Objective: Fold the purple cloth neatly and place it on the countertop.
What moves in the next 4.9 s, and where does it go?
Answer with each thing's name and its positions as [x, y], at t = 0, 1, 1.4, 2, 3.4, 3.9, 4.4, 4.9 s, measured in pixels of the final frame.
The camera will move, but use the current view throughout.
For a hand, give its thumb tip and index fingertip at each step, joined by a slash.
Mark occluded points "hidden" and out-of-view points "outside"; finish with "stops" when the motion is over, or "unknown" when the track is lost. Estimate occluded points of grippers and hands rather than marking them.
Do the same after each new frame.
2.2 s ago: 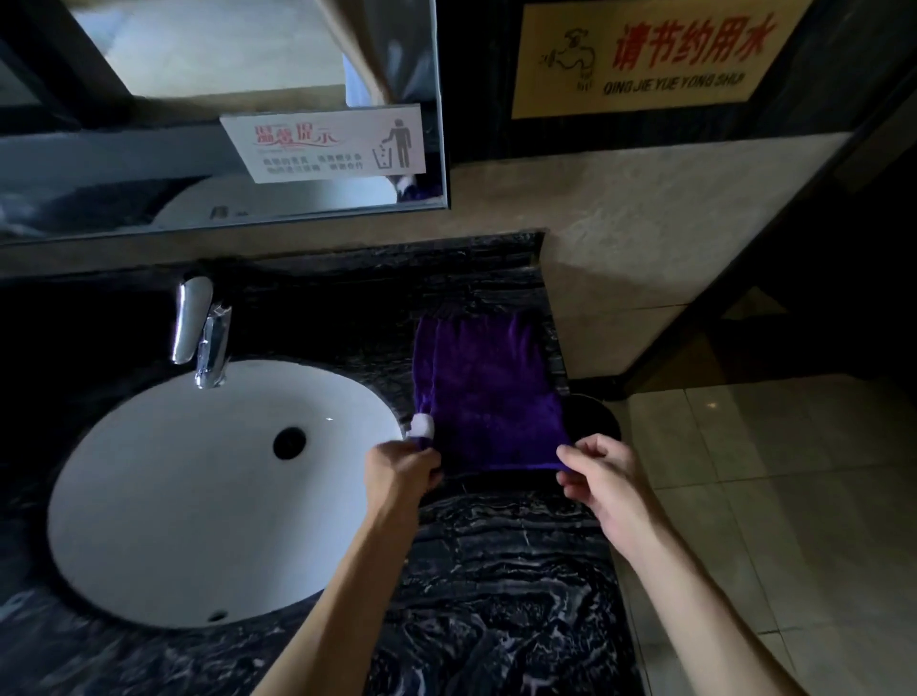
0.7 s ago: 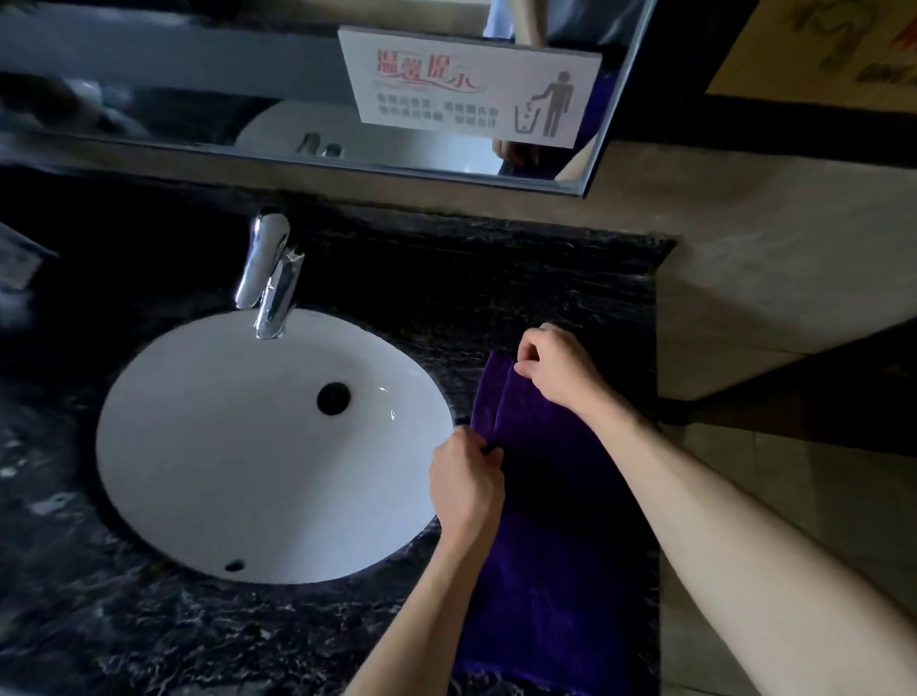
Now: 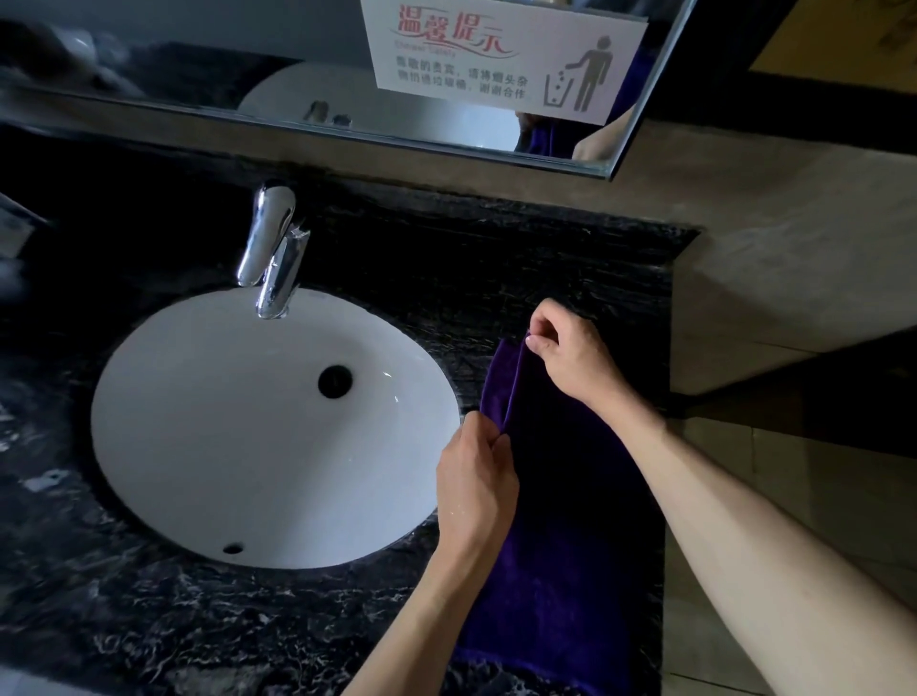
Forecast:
purple cloth: [562, 509] [543, 507] [546, 510] [544, 517] [551, 490] [586, 438] [639, 408] [720, 490]
left hand: [493, 438]/[493, 446] [483, 582]/[459, 572] [461, 599]/[450, 609] [456, 611]/[430, 606] [499, 322]/[484, 324] [499, 261]/[499, 244] [526, 166]/[535, 143] [563, 79]/[513, 50]
right hand: [530, 340]/[538, 341] [502, 339]/[516, 333] [587, 388]/[578, 381] [613, 654]/[627, 669] [644, 365]/[652, 351] [788, 394]/[802, 349] [886, 381]/[837, 349] outside

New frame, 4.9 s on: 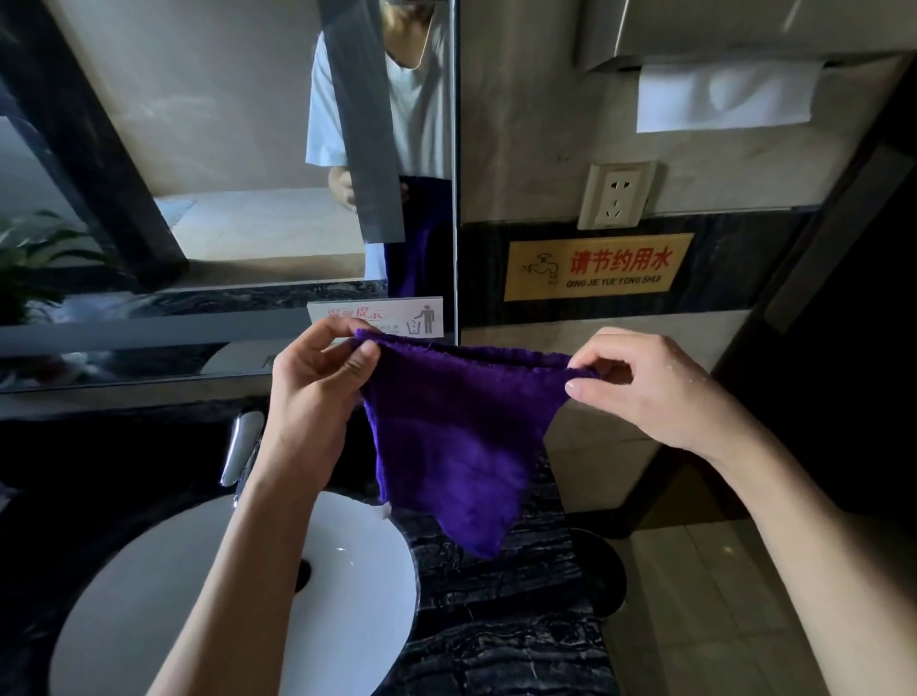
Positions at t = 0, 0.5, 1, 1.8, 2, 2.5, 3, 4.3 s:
purple cloth: [458, 435] [470, 448] [499, 544] [494, 546] [494, 546] [496, 550] [495, 555] [503, 586]
left hand: [386, 345]/[374, 339] [362, 396]/[362, 392] [423, 450]/[428, 445] [412, 540]/[419, 535] [442, 639]/[435, 660] [435, 663]/[437, 686] [448, 640]/[435, 691] [476, 511]/[458, 481]
right hand: [570, 382]/[569, 384] [587, 397]/[614, 388] [542, 439]/[544, 424] [565, 523]/[564, 518] [586, 625]/[590, 633] [584, 648]/[592, 663] [581, 649]/[593, 645] [506, 508]/[516, 473]

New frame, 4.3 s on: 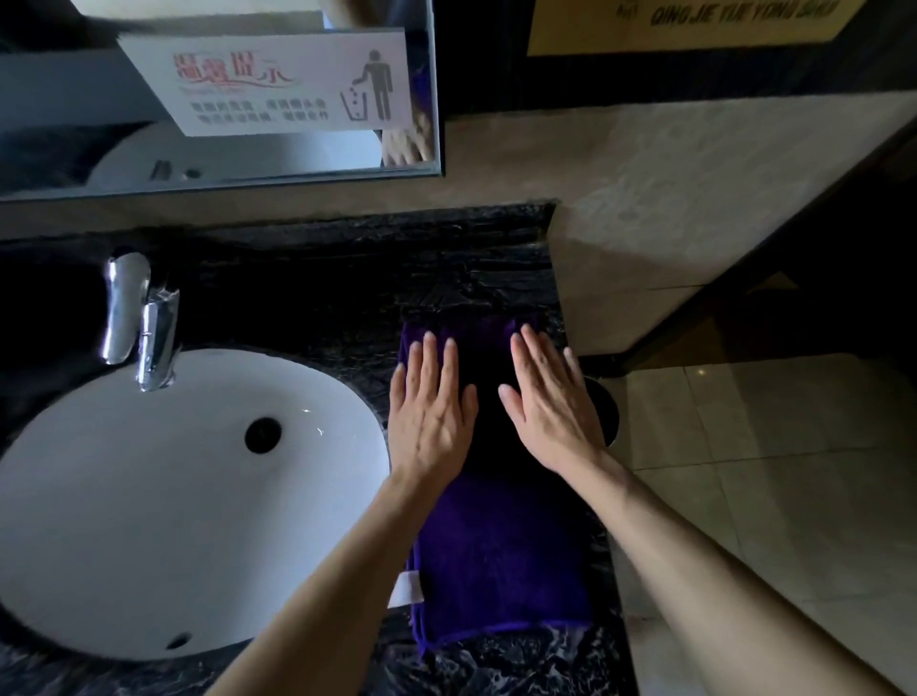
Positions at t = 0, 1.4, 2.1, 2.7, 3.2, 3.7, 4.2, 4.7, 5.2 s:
purple cloth: [494, 474] [486, 463] [485, 539] [489, 543] [493, 532] [493, 517] [491, 513] [490, 513] [469, 429]
left hand: [465, 390]/[443, 350] [405, 328]/[398, 310] [412, 596]/[413, 587] [402, 526]/[404, 525] [415, 461]/[408, 457] [476, 494]/[465, 449] [476, 498]/[454, 444] [477, 495]/[461, 445] [449, 410]/[434, 365]
right hand: [504, 387]/[520, 342] [537, 309]/[539, 294] [595, 561]/[591, 563] [582, 496]/[573, 504] [542, 445]/[568, 469] [503, 479]/[514, 431] [504, 487]/[524, 434] [498, 494]/[514, 443] [478, 409]/[489, 364]

